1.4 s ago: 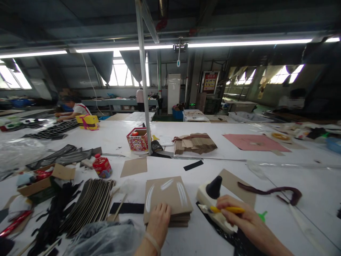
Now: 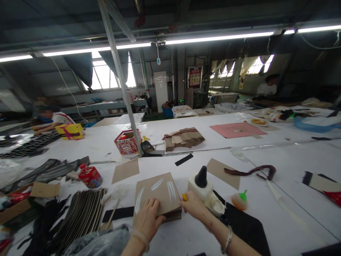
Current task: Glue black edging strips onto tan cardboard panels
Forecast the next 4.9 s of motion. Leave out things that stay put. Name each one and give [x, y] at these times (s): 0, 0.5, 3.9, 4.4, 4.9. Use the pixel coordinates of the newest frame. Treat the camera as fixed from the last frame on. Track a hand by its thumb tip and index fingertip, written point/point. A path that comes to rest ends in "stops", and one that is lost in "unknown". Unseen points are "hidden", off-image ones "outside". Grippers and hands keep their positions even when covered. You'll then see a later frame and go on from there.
yellow-handled glue brush: [185, 198] [181, 187] outside outside outside
tan cardboard panel: [157, 194] [153, 191] outside outside outside
left hand: [162, 217]/[160, 209] [155, 203]/[158, 206] unknown
right hand: [183, 204]/[184, 207] [175, 192]/[176, 198] outside outside outside

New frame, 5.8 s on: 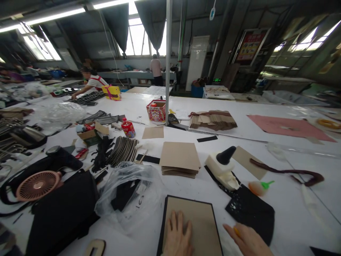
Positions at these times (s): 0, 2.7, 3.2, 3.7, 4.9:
yellow-handled glue brush: [237, 232] hidden hidden [208, 211] [223, 217]
black edging strip: hidden [133, 189] [131, 192] [139, 200] [191, 208]
left hand: [199, 251]/[191, 222] [132, 190]/[129, 192] [130, 190]/[128, 193] [131, 214]/[138, 211] [174, 201]/[168, 208]

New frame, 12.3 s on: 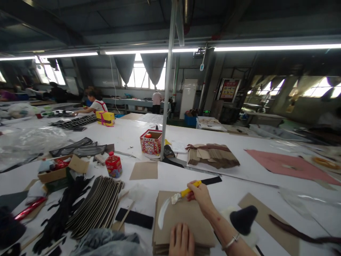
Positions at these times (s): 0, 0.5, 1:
yellow-handled glue brush: [186, 191] [207, 213] outside
left hand: [187, 237]/[191, 232] [185, 236]/[191, 231] [187, 239]/[192, 241]
right hand: [189, 183]/[189, 185] [206, 215]/[208, 222] outside

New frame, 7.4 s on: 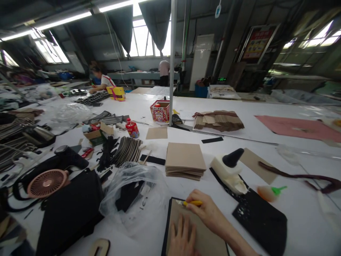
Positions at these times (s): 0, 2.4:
yellow-handled glue brush: [192, 203] [230, 233]
right hand: [188, 204]/[187, 207] [217, 245]/[221, 251]

